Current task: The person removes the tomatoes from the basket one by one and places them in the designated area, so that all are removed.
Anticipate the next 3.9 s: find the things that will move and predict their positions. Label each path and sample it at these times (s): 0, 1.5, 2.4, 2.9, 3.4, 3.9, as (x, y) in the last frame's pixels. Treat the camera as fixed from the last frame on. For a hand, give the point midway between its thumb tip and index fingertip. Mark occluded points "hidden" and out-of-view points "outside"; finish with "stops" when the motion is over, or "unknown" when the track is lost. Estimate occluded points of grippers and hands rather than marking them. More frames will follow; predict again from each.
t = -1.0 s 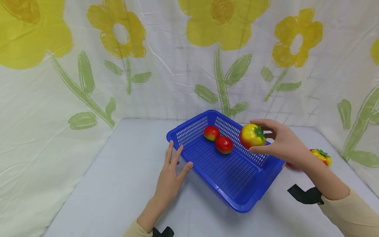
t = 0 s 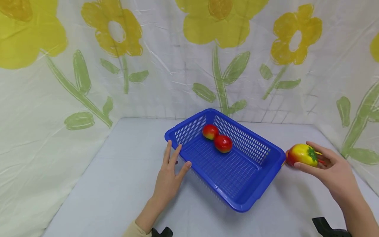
red and yellow toy tomato: (303, 156) (290, 179) (288, 184) stops
right hand: (298, 151) (284, 177) (295, 169) (298, 165) (294, 151) (259, 126)

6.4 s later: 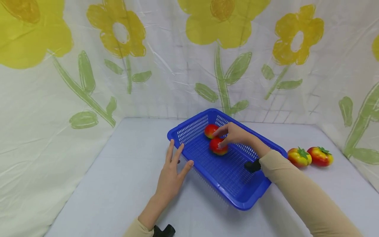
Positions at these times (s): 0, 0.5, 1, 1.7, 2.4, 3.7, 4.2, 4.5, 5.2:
red and yellow toy tomato: (219, 146) (213, 149) (213, 151) (211, 148) (211, 144) (216, 135) (224, 134) (234, 134) (256, 140)
right hand: (214, 141) (207, 143) (207, 149) (205, 145) (205, 142) (210, 135) (219, 133) (230, 133) (254, 136)

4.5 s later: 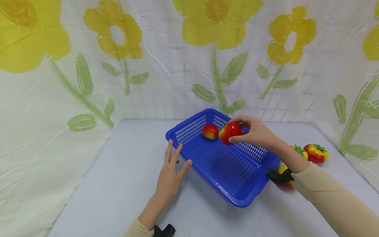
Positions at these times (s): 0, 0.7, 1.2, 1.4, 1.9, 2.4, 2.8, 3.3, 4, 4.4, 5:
red and yellow toy tomato: (230, 133) (252, 138) (288, 143) (301, 144) (322, 154) (320, 167) (313, 175) stops
right hand: (227, 132) (250, 135) (288, 144) (300, 145) (321, 154) (317, 169) (313, 175) (314, 177) (312, 175) (313, 174) (316, 171)

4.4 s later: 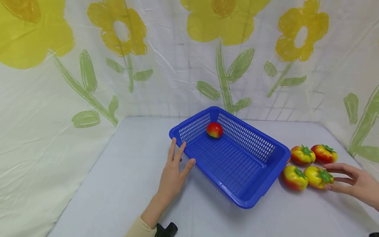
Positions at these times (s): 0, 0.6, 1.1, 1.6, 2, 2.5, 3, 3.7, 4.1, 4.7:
right hand: (321, 176) (324, 173) (325, 170) (324, 162) (319, 148) (274, 124) (238, 113) (212, 117) (211, 125) (209, 129)

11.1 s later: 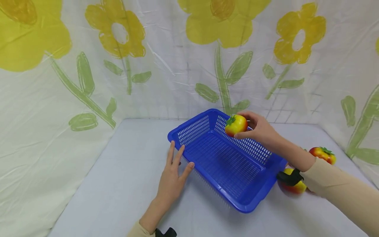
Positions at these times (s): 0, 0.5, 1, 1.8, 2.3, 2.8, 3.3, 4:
red and yellow toy tomato: (236, 126) (248, 134) (267, 141) (315, 153) (341, 159) (345, 166) (344, 174) hidden
right hand: (232, 126) (245, 132) (264, 140) (313, 151) (340, 158) (347, 165) (346, 170) unknown

